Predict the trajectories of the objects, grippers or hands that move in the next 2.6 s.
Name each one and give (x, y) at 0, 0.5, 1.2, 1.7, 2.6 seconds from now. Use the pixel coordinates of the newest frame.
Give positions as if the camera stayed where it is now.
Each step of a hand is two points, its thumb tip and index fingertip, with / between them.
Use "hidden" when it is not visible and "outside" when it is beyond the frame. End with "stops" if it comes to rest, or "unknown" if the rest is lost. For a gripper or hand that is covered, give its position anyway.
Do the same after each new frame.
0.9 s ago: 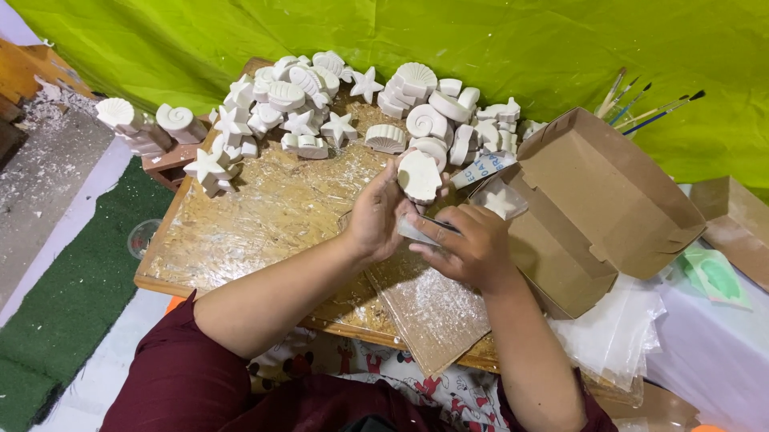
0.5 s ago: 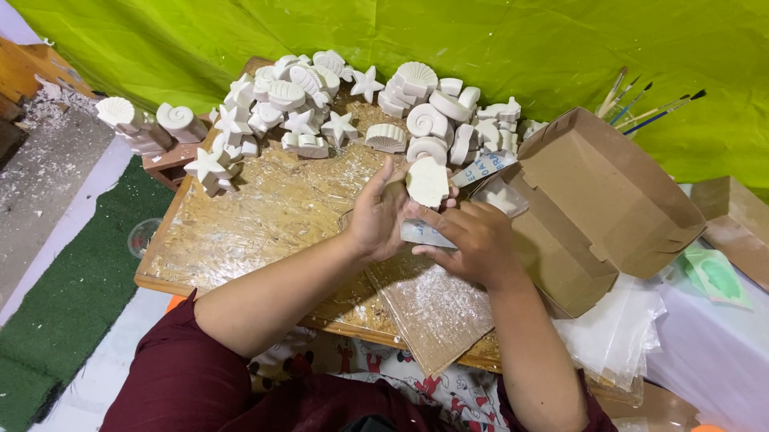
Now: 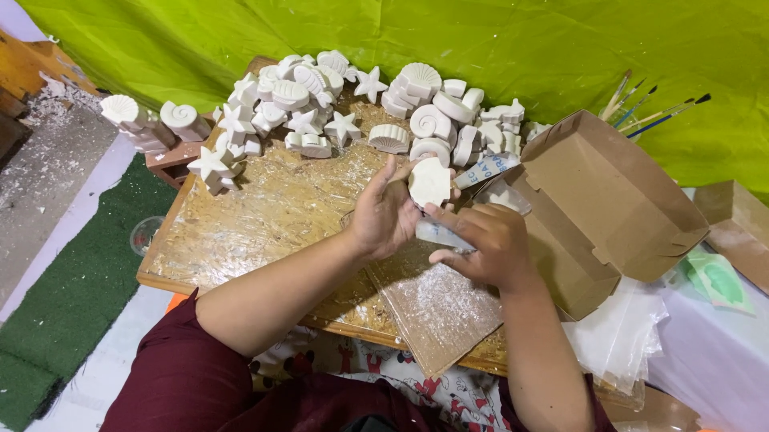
white plaster shell: (429, 182) (425, 180) (407, 165) (414, 169) (426, 182)
folded gray sandpaper: (440, 234) (450, 233) (422, 238) (436, 229) (461, 212)
left hand: (390, 152)/(436, 157) (390, 155)/(430, 159) (391, 174)/(393, 146) (388, 172)/(402, 147) (401, 170)/(430, 154)
right hand: (435, 260)/(429, 208) (446, 262)/(445, 201) (439, 270)/(434, 178) (449, 261)/(447, 163) (474, 229)/(468, 175)

